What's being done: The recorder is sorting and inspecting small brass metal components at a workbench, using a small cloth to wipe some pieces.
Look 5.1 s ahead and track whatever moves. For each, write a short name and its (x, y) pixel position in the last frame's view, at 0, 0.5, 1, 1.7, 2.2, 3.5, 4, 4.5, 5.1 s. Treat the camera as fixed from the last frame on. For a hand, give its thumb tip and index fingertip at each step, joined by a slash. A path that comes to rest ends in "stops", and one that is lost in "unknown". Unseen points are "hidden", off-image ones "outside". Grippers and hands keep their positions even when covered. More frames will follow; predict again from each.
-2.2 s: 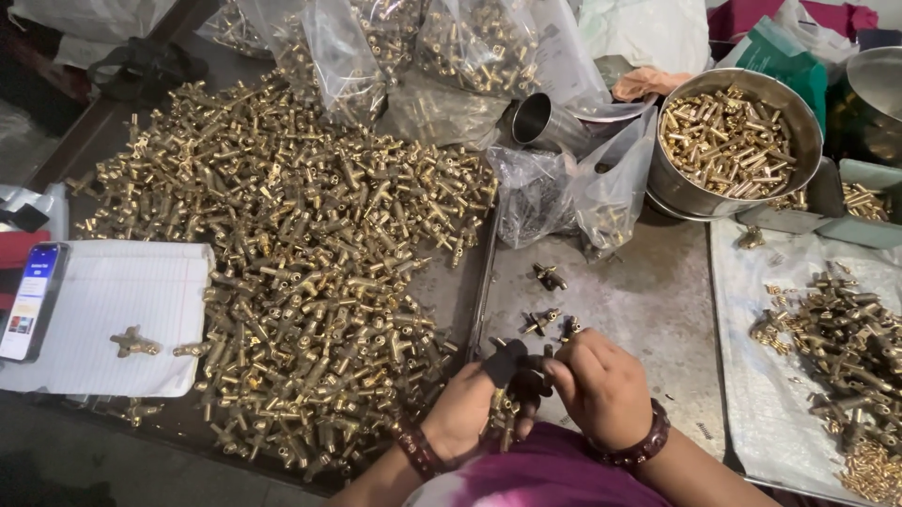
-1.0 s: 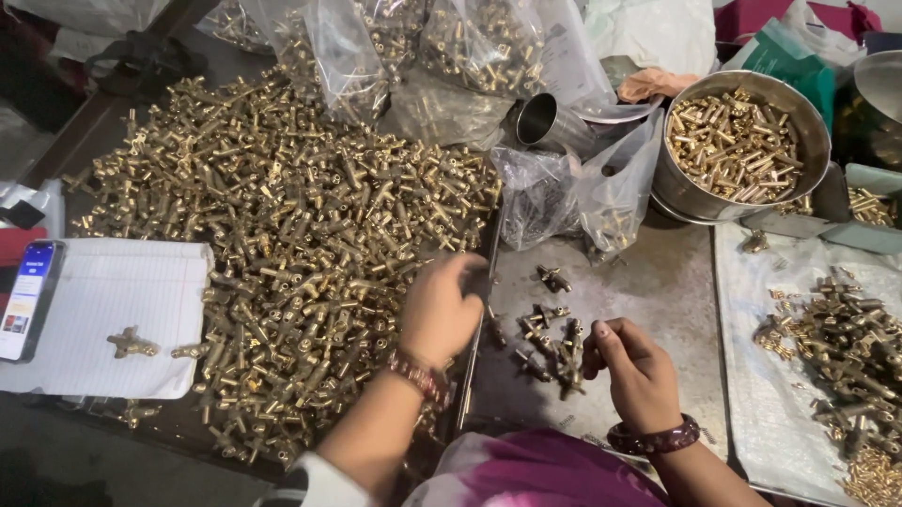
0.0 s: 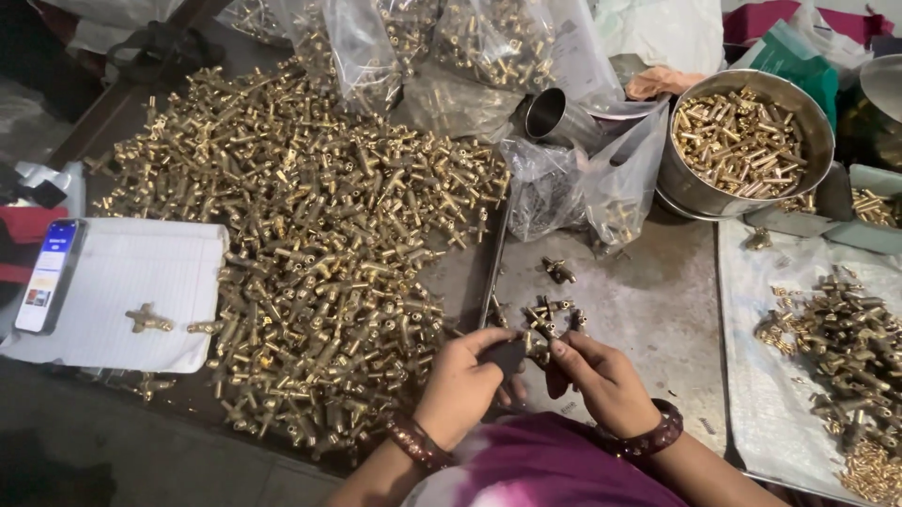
brass valve fitting: (533, 348) (559, 366) (539, 348) (446, 358) hidden hidden hidden hidden hidden
brass valve fitting: hidden hidden hidden hidden (481, 281) (544, 345) (536, 342) (428, 333) (450, 347)
left hand: (510, 363)/(528, 339) (537, 357)/(547, 379) (532, 365)/(547, 328) (450, 317)/(451, 342) (461, 316)/(470, 301) (504, 364)/(528, 331) (502, 367)/(527, 333) (408, 305)/(429, 295) (439, 321)/(464, 316)
right hand: (562, 347)/(551, 367) (585, 348)/(584, 364) (577, 331)/(561, 352) (474, 227)/(470, 212) (486, 287)/(480, 260) (561, 338)/(564, 350) (552, 340)/(557, 352) (510, 287)/(510, 298) (465, 243)/(479, 241)

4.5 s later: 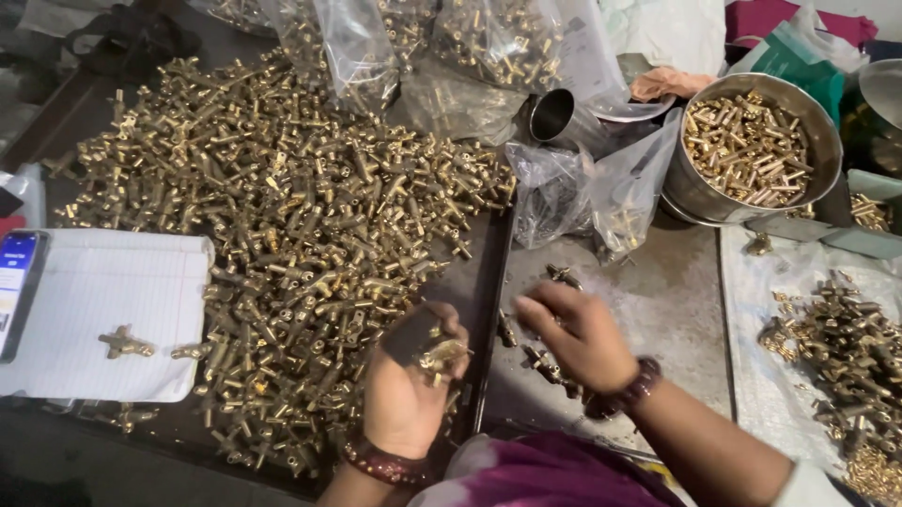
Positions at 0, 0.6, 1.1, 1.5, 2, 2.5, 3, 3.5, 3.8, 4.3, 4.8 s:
brass valve fitting: (443, 353) (462, 366) hidden hidden hidden hidden hidden hidden hidden hidden hidden
brass valve fitting: (457, 246) (458, 254) (527, 355) (567, 375) (566, 381) (537, 363) hidden hidden hidden hidden hidden
brass valve fitting: hidden hidden hidden hidden hidden hidden hidden hidden (509, 337) (515, 354) (538, 352)
left hand: (421, 324)/(443, 313) (451, 338)/(477, 332) (515, 378)/(530, 345) (538, 377)/(552, 379) (534, 374)/(551, 372) (499, 359)/(520, 350) (434, 335)/(475, 328) (473, 349)/(492, 347) (471, 340)/(502, 336) (501, 361)/(507, 331) (526, 379)/(531, 336)
right hand: (526, 301)/(524, 312) (472, 250)/(486, 249) (556, 355)/(550, 358) (578, 353)/(582, 367) (571, 379)/(578, 369) (566, 342)/(556, 369) (460, 359)/(441, 299) (463, 308)/(462, 299) (522, 328)/(520, 318) (529, 364)/(532, 365) (564, 333)/(568, 376)

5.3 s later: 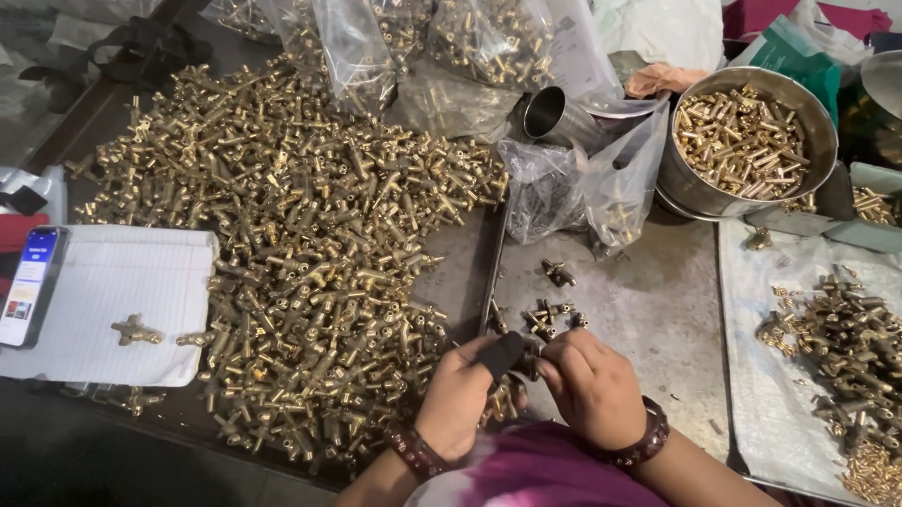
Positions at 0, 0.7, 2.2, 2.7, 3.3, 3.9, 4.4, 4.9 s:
brass valve fitting: hidden hidden hidden hidden (558, 371) (534, 348) (421, 356) hidden
brass valve fitting: hidden hidden hidden hidden (442, 262) (442, 262) (440, 255) (472, 314)
left hand: (506, 350)/(521, 347) (541, 388)/(521, 309) (417, 264)/(408, 277) (487, 291)/(478, 285) (549, 395)/(563, 371) (521, 374)/(529, 337) (401, 311)/(424, 318) (471, 339)/(477, 306)
right hand: (539, 362)/(548, 355) (551, 353)/(530, 348) (624, 337)/(608, 354) (569, 348)/(556, 343) (589, 358)/(578, 381) (557, 342)/(551, 363) (443, 273)/(462, 260) (504, 310)/(498, 320)

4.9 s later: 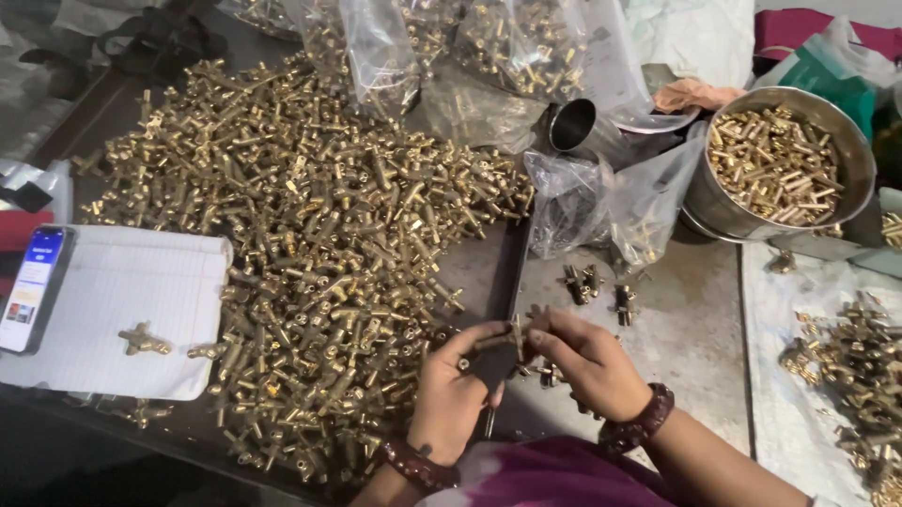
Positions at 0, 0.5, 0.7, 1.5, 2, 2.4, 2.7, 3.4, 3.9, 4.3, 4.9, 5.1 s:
brass valve fitting: (507, 339) (571, 375) (570, 379) (431, 358) hidden hidden hidden hidden hidden hidden hidden hidden
brass valve fitting: hidden (454, 300) (454, 300) (454, 300) (461, 281) (534, 358) (563, 372) (581, 402) (563, 381) (441, 345) hidden hidden
brass valve fitting: hidden hidden hidden hidden hidden hidden hidden hidden hidden hidden (448, 319) (509, 306)
left hand: (500, 362)/(507, 328) (534, 378)/(554, 379) (534, 373)/(555, 369) (414, 325)/(440, 317) (445, 345)/(444, 316) (513, 376)/(530, 349) (551, 395)/(560, 361) (551, 388)/(570, 384) (555, 408)/(567, 354) (412, 327)/(442, 309) (418, 335)/(424, 317) (473, 356)/(474, 334)
right hand: (537, 335)/(528, 344) (584, 357)/(586, 369) (580, 364)/(584, 369) (505, 322)/(508, 330) (464, 302)/(471, 279) (549, 377)/(545, 364) (586, 366)/(571, 387) (598, 399)/(599, 394) (601, 368)/(578, 388) (534, 352)/(532, 352) (462, 332)/(469, 304) (515, 326)/(511, 300)

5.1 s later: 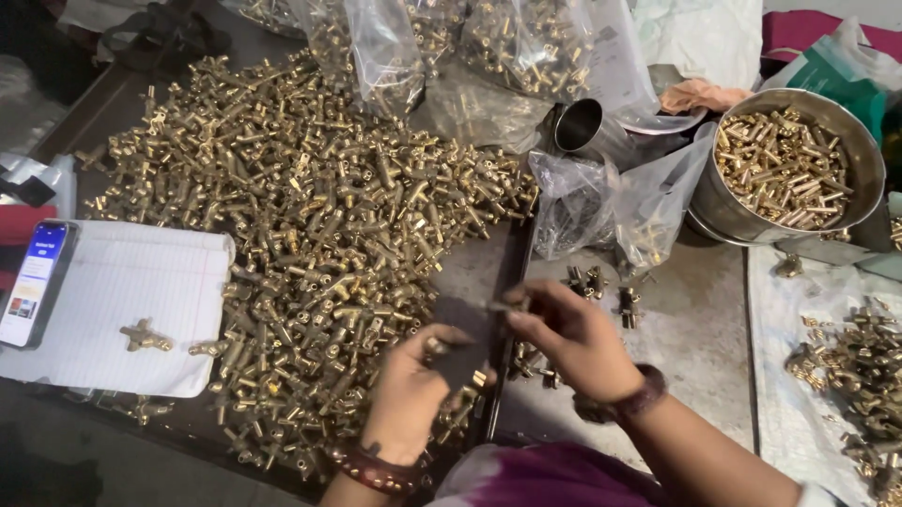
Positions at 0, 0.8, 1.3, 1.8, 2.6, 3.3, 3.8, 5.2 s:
brass valve fitting: (507, 306) (561, 377) (577, 376) (545, 385) hidden hidden hidden hidden
brass valve fitting: hidden hidden hidden (599, 374) (586, 362) (576, 378) stops
left hand: (471, 356)/(472, 334) (551, 393)/(562, 372) (549, 392)/(570, 357) (536, 347)/(558, 344) (567, 380)/(587, 340) (555, 394)/(575, 369) (553, 392)/(577, 367) (441, 323)/(459, 292)
right hand: (514, 325)/(510, 299) (591, 370)/(581, 394) (594, 374)/(588, 389) (615, 350)/(594, 368) (606, 380)/(594, 373) (605, 391)/(590, 405) (600, 393)/(596, 381) (609, 363)/(595, 365)

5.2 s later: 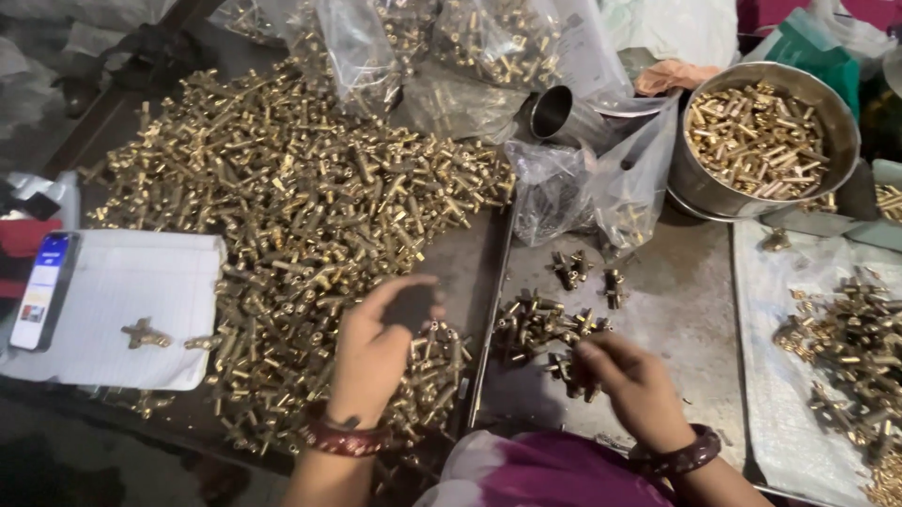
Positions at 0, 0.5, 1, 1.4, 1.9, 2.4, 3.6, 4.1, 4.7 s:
brass valve fitting: hidden (440, 334) (460, 340) (481, 345) (503, 360) (478, 343) hidden hidden hidden
brass valve fitting: hidden hidden hidden hidden hidden hidden (463, 352) (504, 349) (502, 347)
left hand: (419, 313)/(435, 282) (405, 370)/(419, 328) (439, 379)/(452, 337) (464, 372)/(476, 330) (471, 357)/(496, 364) (449, 361)/(451, 320) (436, 370)/(455, 332) (477, 367)/(492, 364) (487, 370)/(498, 335)
right hand: (587, 345)/(575, 349) (449, 345)/(457, 328) (471, 347)/(469, 329) (501, 347)/(501, 363) (518, 352)/(526, 350) (513, 334)/(507, 358) (482, 357)/(491, 355) (519, 341)/(518, 357) (526, 331)/(521, 360)

